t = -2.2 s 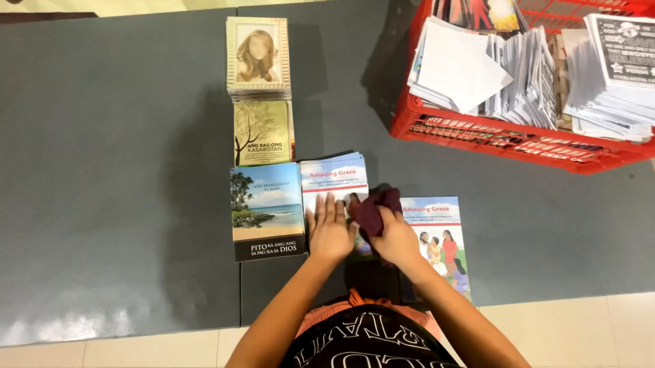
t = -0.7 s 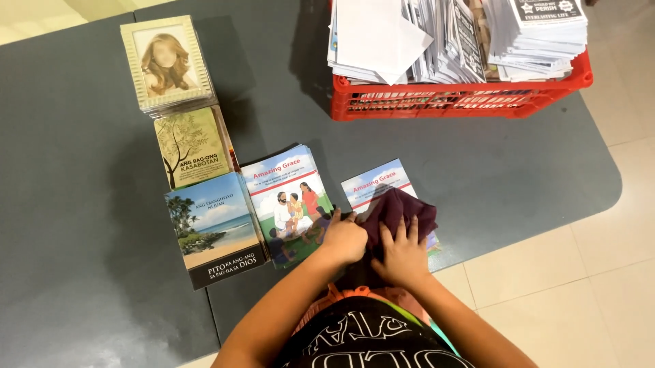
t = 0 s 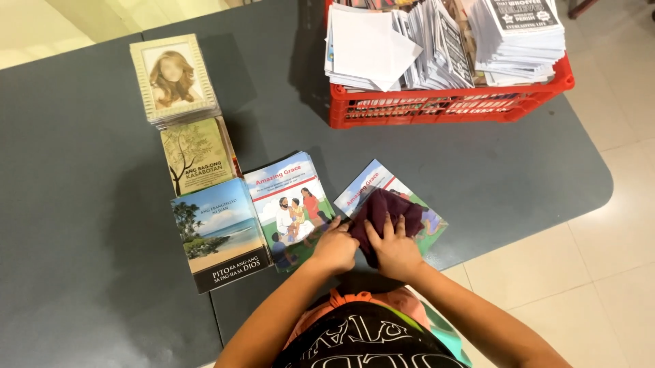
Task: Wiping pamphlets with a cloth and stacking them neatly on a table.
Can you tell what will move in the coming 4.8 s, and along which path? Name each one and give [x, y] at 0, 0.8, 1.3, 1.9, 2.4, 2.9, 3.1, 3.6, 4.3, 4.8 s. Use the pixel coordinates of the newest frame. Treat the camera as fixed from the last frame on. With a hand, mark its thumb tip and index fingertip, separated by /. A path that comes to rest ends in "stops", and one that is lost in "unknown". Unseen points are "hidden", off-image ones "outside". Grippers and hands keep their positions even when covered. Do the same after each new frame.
maroon cloth: [387, 219] [407, 224] [387, 168] [413, 184] [430, 180] [439, 197] stops
single Amazing Grace booklet: [391, 212] [399, 200] [381, 175] [382, 172] [385, 187] [376, 200] [334, 205] [294, 215] hidden hidden
stack of Amazing Grace booklets: [293, 212] [293, 212] [293, 212] [293, 212] [293, 212] [293, 212] [293, 212] [293, 212] [327, 220] [361, 223]
left hand: [349, 254]/[349, 251] [367, 246]/[365, 218] [368, 243]/[361, 237] [349, 241]/[356, 228] [379, 186]/[403, 162] [357, 202]/[365, 200] [318, 211]/[317, 211] [298, 231]/[281, 216] [320, 236]/[284, 198] [336, 244]/[327, 216]
right hand: [379, 259]/[367, 219] [388, 265]/[392, 230] [375, 199]/[370, 175] [417, 223]/[402, 198] [429, 203]/[434, 180] [397, 198]/[409, 174] [355, 198]/[350, 189] [315, 203]/[320, 195] [346, 226]/[346, 204] [372, 245]/[395, 199]

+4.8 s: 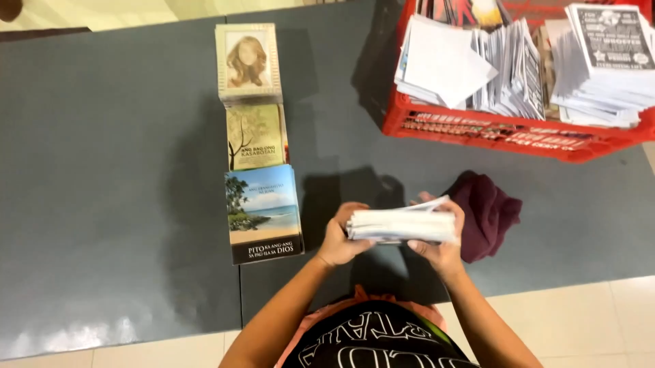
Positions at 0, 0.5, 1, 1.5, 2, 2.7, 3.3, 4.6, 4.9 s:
stack of Amazing Grace booklets: [401, 225] [406, 239] [407, 243] [388, 233] [367, 206] [336, 205] stops
stack of beach-cover booklets: [264, 214] [264, 214] [264, 214] [264, 214] [264, 214] [264, 214] [266, 212] [275, 254] [268, 256]
left hand: [372, 242]/[367, 213] [369, 233]/[373, 218] [393, 266]/[384, 229] [366, 243]/[356, 206] [339, 206]/[308, 174] [242, 219]/[225, 204] [247, 210]/[244, 206] [245, 271]/[234, 238] [260, 277]/[226, 232]
right hand: [410, 247]/[440, 206] [452, 259]/[438, 219] [469, 236]/[433, 222] [387, 248]/[400, 216] [375, 210]/[377, 193] [342, 201]/[353, 191] [288, 216]/[296, 192] [297, 267]/[286, 215] [287, 268]/[282, 215]

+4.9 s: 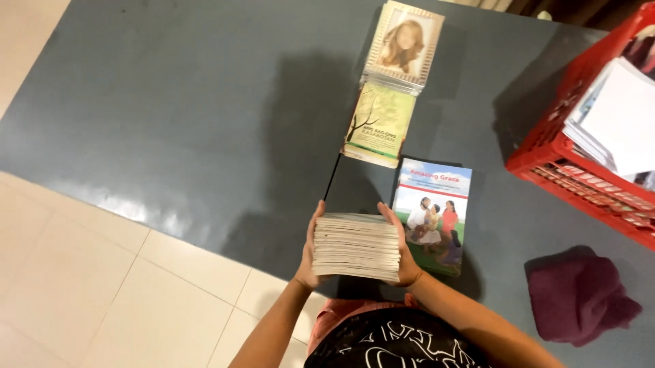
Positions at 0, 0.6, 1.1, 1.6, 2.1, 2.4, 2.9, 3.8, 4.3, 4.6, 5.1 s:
stack of Amazing Grace booklets: [431, 215] [431, 215] [431, 215] [431, 215] [431, 215] [431, 215] [418, 221] [413, 227] stops
stack of beach-cover booklets: [356, 247] [358, 206] [362, 200] [360, 197] [356, 197] [354, 206] stops
left hand: [341, 264]/[319, 206] [347, 188]/[346, 191] [350, 186]/[348, 183] [343, 180]/[332, 172] [324, 185]/[330, 177] [328, 180]/[317, 168] [337, 183]/[335, 166] [335, 189]/[313, 161] [575, 138]/[575, 111] [561, 125]/[540, 110] [629, 206]/[632, 136]
right hand: [364, 265]/[379, 212] [375, 194]/[376, 196] [378, 199]/[377, 192] [390, 186]/[380, 183] [387, 185]/[378, 181] [406, 193]/[398, 186] [438, 217]/[451, 208] [456, 242]/[475, 223] [541, 297]/[546, 282] [560, 310]/[563, 293] [555, 310]/[558, 294]

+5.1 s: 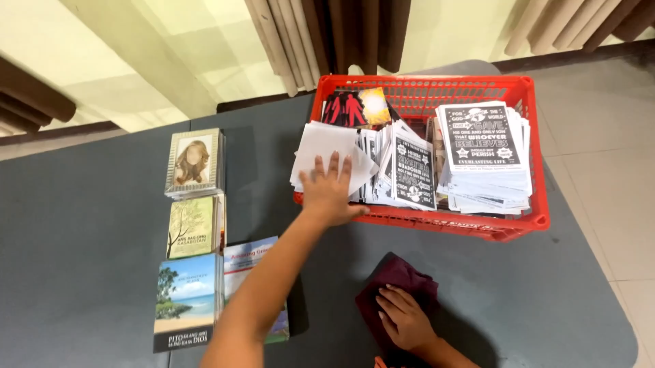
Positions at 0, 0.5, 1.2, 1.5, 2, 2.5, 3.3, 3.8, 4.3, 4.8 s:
red plastic basket of pamphlets: [422, 155] [422, 155] [444, 173] [492, 206] [534, 231] [538, 230] [559, 220] stops
single black-and-white leaflet: [325, 156] [325, 156] [325, 156] [325, 156] [325, 156] [325, 156] [458, 136] [480, 112] [446, 123] [411, 266]
left hand: [367, 209]/[344, 157] [333, 174]/[314, 148] [330, 165]/[322, 164] [375, 157]/[369, 153] [431, 128]/[426, 120] [429, 185]/[472, 151] [439, 152]/[451, 154] [445, 106]/[455, 109] [420, 97]/[425, 94] [446, 247]/[455, 244]
right hand: [381, 314]/[378, 298] [433, 271]/[434, 267] [556, 240]/[554, 241] [588, 319]/[593, 323] [541, 359]/[553, 357] [538, 363]/[557, 347] outside unknown

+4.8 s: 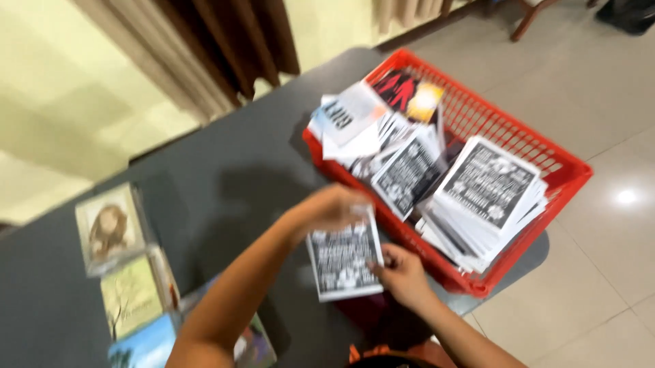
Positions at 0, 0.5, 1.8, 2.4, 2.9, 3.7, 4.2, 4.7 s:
maroon cloth: [366, 309] [367, 260] [336, 254] [342, 298] [370, 258] [381, 245] stops
single black-and-white leaflet: [345, 254] [316, 250] [303, 298] [328, 287] [328, 250] stops
bundle of black-and-white leaflets: [404, 170] [404, 170] [404, 170] [404, 170] [404, 170] [404, 170] [419, 153] [414, 163]
left hand: [366, 226]/[373, 221] [320, 293]/[312, 265] [306, 302]/[284, 279] [310, 289]/[291, 273] [317, 249]/[304, 237] [418, 200]/[421, 176] [419, 198]/[426, 178] [406, 179]/[367, 149]
right hand: [369, 267]/[367, 258] [338, 297]/[339, 249] [350, 254]/[339, 231] [363, 320]/[347, 312] [373, 279]/[352, 262] [363, 282]/[353, 259] [369, 282]/[356, 261] [374, 286]/[352, 263]

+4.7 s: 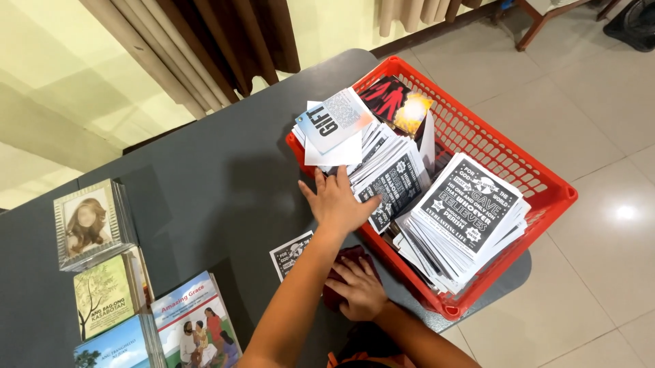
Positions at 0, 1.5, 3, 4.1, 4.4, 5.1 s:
maroon cloth: [350, 274] [340, 267] [302, 320] stops
bundle of black-and-white leaflets: [387, 182] [295, 200] [280, 356] [274, 356] [267, 357] [267, 346]
left hand: [379, 197]/[340, 165] [266, 213]/[236, 167] outside/[250, 357] outside/[214, 345] outside/[204, 348] [234, 353]/[227, 328]
right hand: [346, 304]/[324, 280] [346, 286]/[340, 254] outside/[243, 362] outside/[287, 308] outside/[288, 306] [283, 334]/[281, 309]

